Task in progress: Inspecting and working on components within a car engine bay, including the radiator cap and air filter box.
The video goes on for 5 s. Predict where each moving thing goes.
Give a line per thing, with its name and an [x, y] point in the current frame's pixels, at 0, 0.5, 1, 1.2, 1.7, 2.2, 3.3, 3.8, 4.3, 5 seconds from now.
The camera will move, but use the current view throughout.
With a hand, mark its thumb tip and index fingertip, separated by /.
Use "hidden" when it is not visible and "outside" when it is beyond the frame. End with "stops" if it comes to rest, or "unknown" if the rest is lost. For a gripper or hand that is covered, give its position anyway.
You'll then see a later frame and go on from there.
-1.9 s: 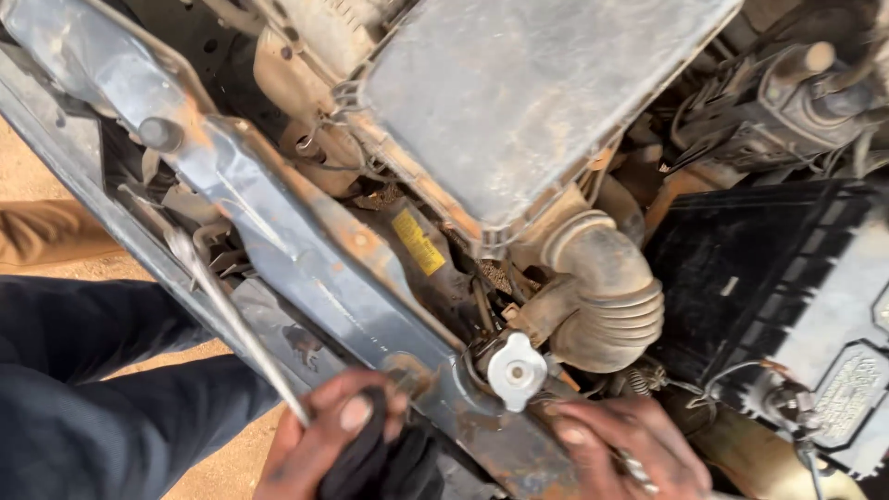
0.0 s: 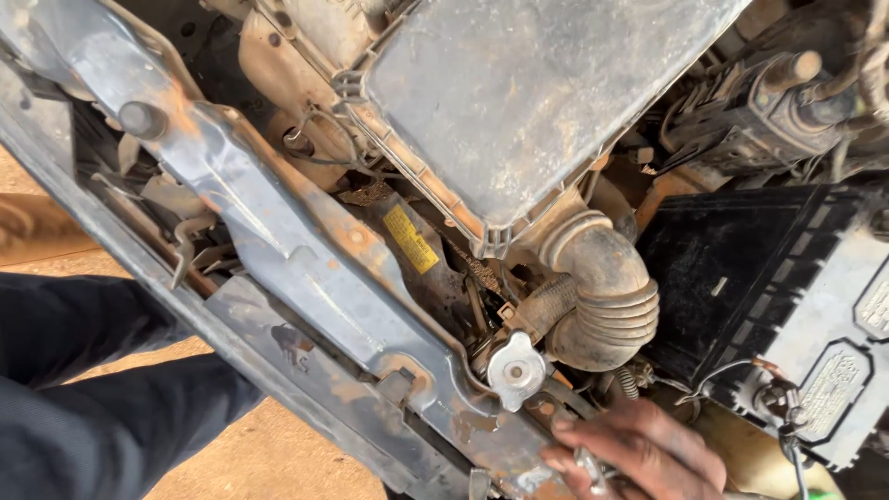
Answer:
small metal spanner: [592, 469] outside outside outside outside outside outside outside outside outside
right hand: [557, 447]/[572, 422] outside/[635, 499] outside outside outside outside outside outside outside outside

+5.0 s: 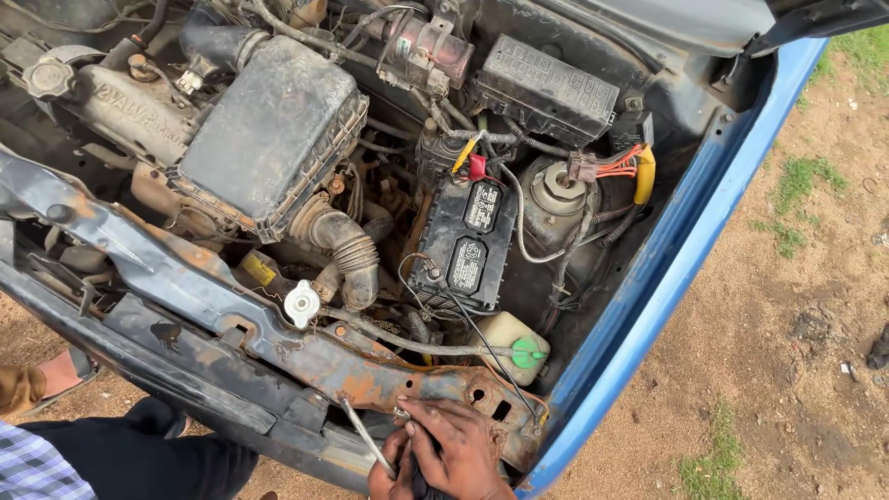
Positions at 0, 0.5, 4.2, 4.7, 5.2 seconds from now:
black cloth rag: [421, 479] [412, 464] hidden hidden outside
green-handled screwdriver: [378, 451] [375, 445] hidden [366, 441] [386, 485]

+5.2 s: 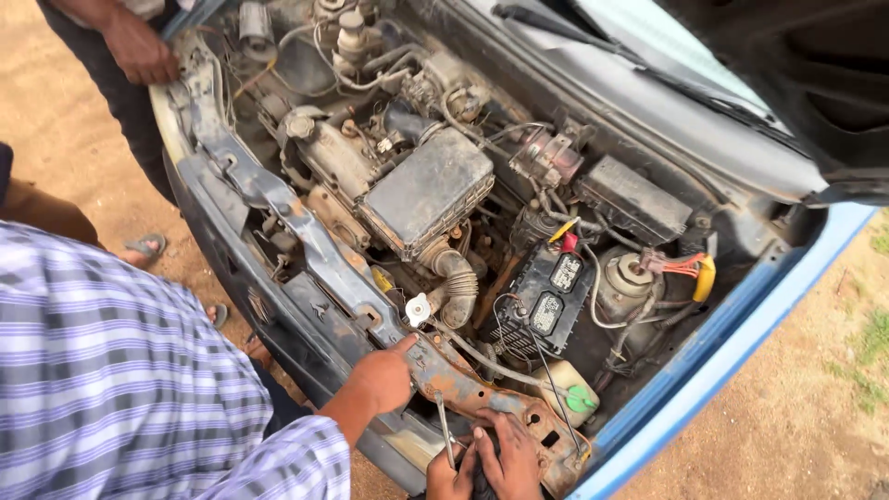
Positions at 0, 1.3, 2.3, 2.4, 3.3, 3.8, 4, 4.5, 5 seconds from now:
black cloth rag: [479, 479] hidden [553, 327] [499, 269] [540, 291] [514, 248] [511, 249] [516, 265] [513, 275]
green-handled screwdriver: [447, 444] hidden [475, 492] [478, 488] [450, 486] outside outside outside outside
left hand: [390, 385]/[386, 392] [370, 387]/[367, 390] [355, 380]/[353, 384] [357, 386]/[353, 393] [336, 444]/[345, 434] [339, 460]/[345, 451] [345, 452]/[353, 432] [318, 457]/[321, 445] [253, 452]/[275, 440]
right hand: [483, 427]/[483, 411] [544, 345]/[528, 296] [529, 285]/[543, 253] [505, 281]/[500, 254] [518, 314]/[528, 300] [502, 260]/[509, 227] [510, 265]/[531, 257] [525, 290]/[536, 286] [498, 303]/[492, 264]

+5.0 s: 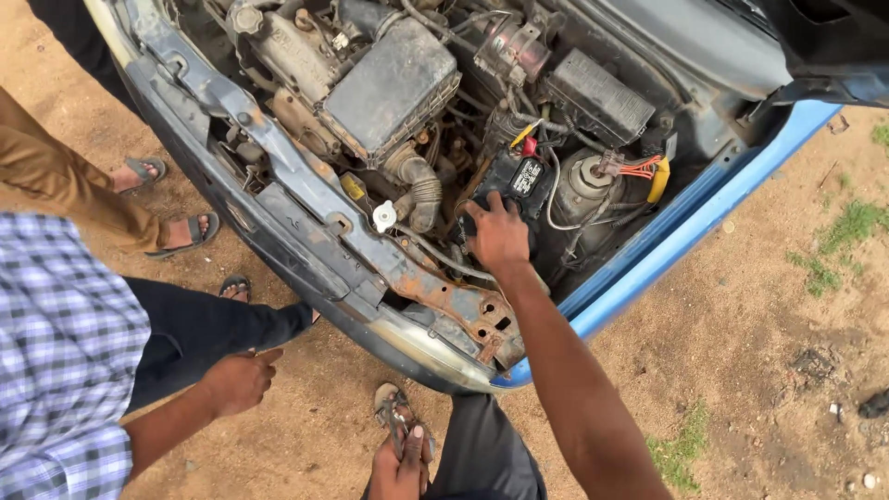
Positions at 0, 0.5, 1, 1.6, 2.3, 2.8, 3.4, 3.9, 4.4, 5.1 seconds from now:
black cloth rag: [486, 215] [484, 282] [467, 273] [455, 274] [569, 429] [520, 480] [435, 446] [529, 228] [545, 142] [526, 164]
green-handled screwdriver: [397, 437] [402, 439] [380, 456] [351, 462] [408, 443] [413, 456] [403, 477] hidden hidden hidden
small metal spanner: hidden hidden [358, 454] [327, 467] hidden hidden hidden hidden hidden hidden
left hand: [248, 381]/[267, 370] [212, 428]/[219, 421] [251, 432]/[265, 415] [294, 402]/[296, 390] [420, 455]/[420, 473] [427, 448]/[425, 454] [415, 459]/[412, 456] [407, 449]/[411, 429] unknown
right hand: [471, 244]/[465, 205] [452, 331]/[458, 275] [401, 317]/[410, 267] [419, 319]/[433, 280] [587, 475]/[577, 446] [563, 466]/[549, 444] [434, 458]/[449, 409] [572, 203]/[555, 183] [565, 135]/[579, 102] [567, 137]/[572, 108]

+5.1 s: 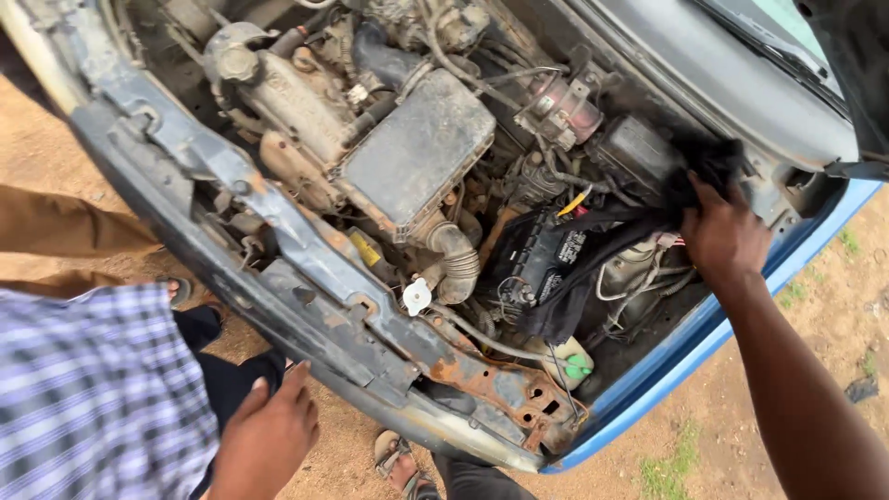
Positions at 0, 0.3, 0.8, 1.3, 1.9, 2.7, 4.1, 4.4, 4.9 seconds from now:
black cloth rag: [625, 236] [572, 225] [430, 202] [392, 240] [469, 199] [371, 255] outside outside outside
green-handled screwdriver: hidden hidden hidden hidden [465, 496] [397, 431] outside outside outside
left hand: [263, 383]/[314, 371] [313, 385]/[332, 344] [321, 395]/[342, 357] [291, 398]/[315, 357] [305, 289]/[302, 353] [357, 379]/[387, 355] outside outside outside
right hand: [684, 211]/[690, 176] [562, 146]/[597, 109] [470, 209]/[447, 186] [434, 260]/[417, 246] [471, 257]/[459, 225] [359, 292]/[368, 270] outside outside outside

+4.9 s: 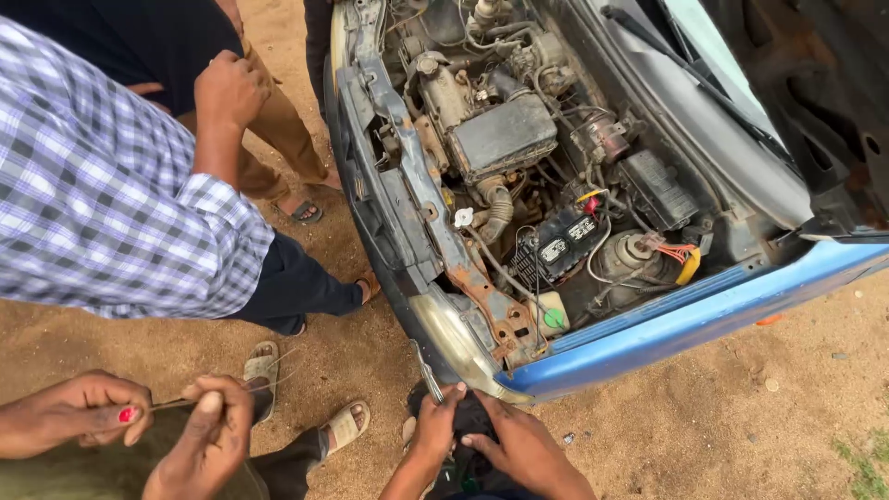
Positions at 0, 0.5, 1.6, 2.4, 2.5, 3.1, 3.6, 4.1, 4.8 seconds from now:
black cloth rag: [471, 424] [523, 395] [509, 349] [579, 326] [556, 323] [577, 335] [542, 351] [520, 386] [514, 379]
green-handled screwdriver: [435, 392] [492, 364] [474, 369] [469, 359] [477, 356] [479, 374] [487, 364] [460, 406] [457, 409]
small metal spanner: hidden hidden [500, 342] [471, 347] [479, 344] [493, 354] hidden hidden hidden
left hand: [462, 382]/[469, 389] [503, 357]/[495, 366] [506, 353]/[497, 361] [485, 347]/[491, 353] [489, 344]/[494, 348] [500, 356]/[501, 358] [483, 371]/[498, 350] [492, 381]/[491, 376] [482, 387]/[482, 376]
right hand: [469, 437]/[479, 384] [532, 426]/[530, 405] [532, 350]/[523, 323] [581, 301]/[590, 279] [548, 320]/[550, 292] [555, 316]/[575, 307] [556, 315]/[563, 296] [548, 326]/[558, 308] [542, 317]/[554, 297]

